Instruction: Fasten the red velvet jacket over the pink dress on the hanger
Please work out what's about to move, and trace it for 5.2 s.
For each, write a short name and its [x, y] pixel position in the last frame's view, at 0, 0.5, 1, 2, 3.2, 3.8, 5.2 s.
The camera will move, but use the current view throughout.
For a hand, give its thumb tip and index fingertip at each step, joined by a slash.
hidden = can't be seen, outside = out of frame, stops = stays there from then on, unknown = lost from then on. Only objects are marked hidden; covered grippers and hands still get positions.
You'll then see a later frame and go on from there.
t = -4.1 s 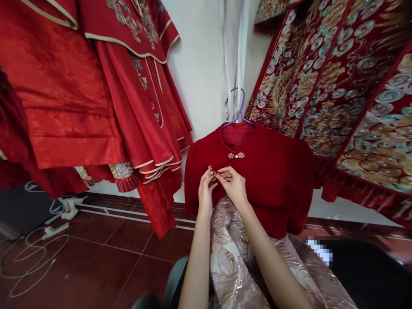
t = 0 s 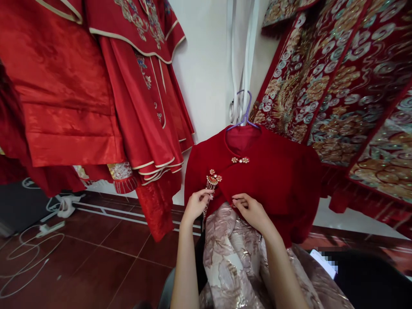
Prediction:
left hand: [209, 195]/[214, 190] [209, 200]/[210, 191] [215, 201]/[216, 196] [219, 199]/[217, 196] [215, 200]/[217, 195] [219, 199]/[218, 197] [219, 188]/[218, 177]
right hand: [235, 200]/[234, 199] [228, 210]/[229, 206] [223, 198]/[223, 196] [222, 198]/[222, 196] [227, 200]/[226, 198] [226, 201]/[224, 198] [232, 204]/[232, 202]

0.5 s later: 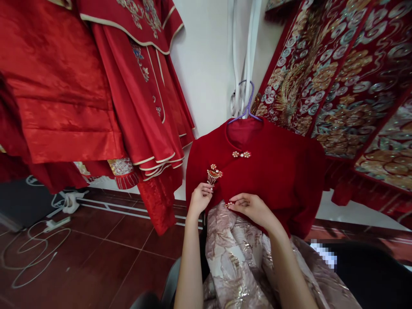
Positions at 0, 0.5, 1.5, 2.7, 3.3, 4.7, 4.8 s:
left hand: [210, 195]/[211, 188] [216, 197]/[217, 192] [220, 195]/[218, 192] [216, 196]/[218, 190] [220, 194]/[219, 193] [220, 184]/[218, 172] [215, 181]/[217, 169]
right hand: [229, 206]/[230, 202] [224, 194]/[225, 192] [223, 194]/[223, 192] [228, 196]/[227, 194] [227, 197]/[225, 194] [233, 199]/[233, 197] [233, 199]/[233, 198]

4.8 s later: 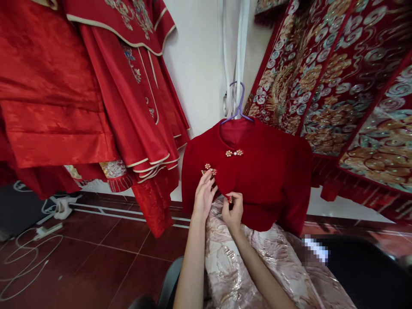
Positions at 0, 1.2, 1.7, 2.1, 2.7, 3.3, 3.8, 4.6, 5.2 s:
red velvet jacket: [248, 173] [248, 174] [248, 173] [249, 173] [250, 174] [256, 174] [259, 183] [265, 141] [240, 167]
pink brocade dress: [232, 259] [232, 259] [232, 259] [232, 259] [232, 259] [232, 259] [232, 259] [232, 259] [249, 238]
left hand: [210, 181]/[211, 169] [204, 178]/[211, 168] [205, 179]/[210, 168] [208, 171]/[210, 167] [210, 168]/[210, 165] [238, 155]/[240, 155] [232, 150]/[235, 148] [211, 138]/[203, 138] [203, 137]/[207, 138]
right hand: [228, 198]/[227, 197] [226, 199]/[226, 196] [226, 199]/[226, 196] [226, 199]/[226, 195] [226, 199]/[226, 195] [230, 201]/[234, 198] [246, 146]/[262, 132] [310, 136]/[304, 138] [307, 133]/[294, 134]

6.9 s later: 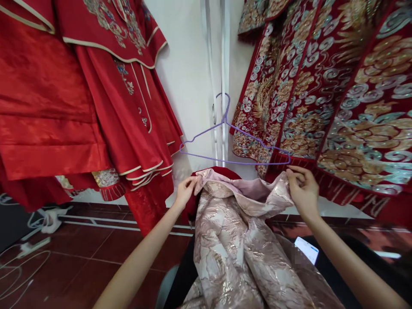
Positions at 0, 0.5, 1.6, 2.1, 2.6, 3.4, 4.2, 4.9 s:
red velvet jacket: [225, 173] [225, 173] [225, 173] [225, 173] [225, 173] [225, 173] [192, 192] [191, 193]
pink brocade dress: [239, 245] [239, 245] [235, 245] [232, 242] [235, 240] [236, 238] stops
right hand: [287, 172]/[289, 170] [296, 167]/[299, 167] [276, 134]/[274, 132] [255, 140]/[255, 144] [259, 137]/[260, 141] [276, 145]/[272, 137] unknown

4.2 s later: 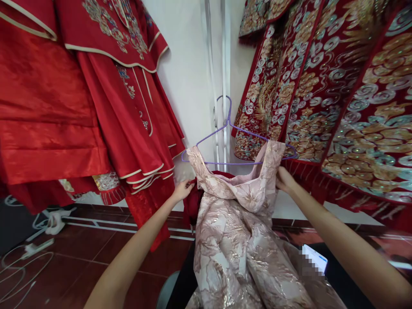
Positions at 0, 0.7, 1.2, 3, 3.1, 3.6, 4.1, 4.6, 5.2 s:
red velvet jacket: [193, 197] [191, 198] [227, 175] [224, 166] [227, 165] [236, 154] [233, 156] [246, 174] [253, 180]
left hand: [195, 184]/[195, 185] [196, 175]/[198, 184] [195, 181]/[192, 181] [191, 151]/[189, 154] [191, 151]/[189, 154] [180, 142]/[180, 141] [192, 161]/[190, 159] [225, 165]/[225, 159] [219, 189]/[212, 177]

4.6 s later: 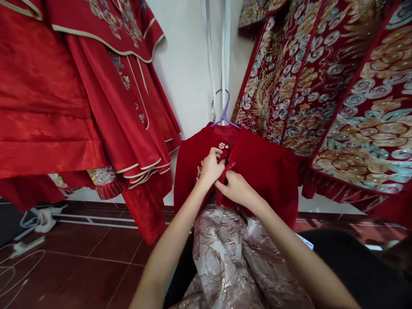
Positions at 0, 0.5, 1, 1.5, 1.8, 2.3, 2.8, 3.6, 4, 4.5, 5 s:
red velvet jacket: [243, 167] [250, 173] [254, 167] [255, 172] [263, 177] [243, 180] stops
left hand: [223, 159]/[223, 153] [217, 183]/[209, 171] [186, 196]/[184, 188] [197, 204]/[198, 203] [204, 200]/[206, 199] [218, 212]/[218, 207] [216, 202]/[211, 195] [216, 202]/[217, 192] [215, 200]/[218, 193] [217, 197]/[218, 194] [214, 198]/[218, 195]
right hand: [215, 180]/[217, 181] [228, 211]/[228, 209] [244, 203]/[250, 194] [250, 207]/[250, 204] [280, 209]/[269, 203] [219, 202]/[217, 197] [217, 203]/[218, 205] [223, 192]/[223, 188] [221, 196]/[219, 189] stops

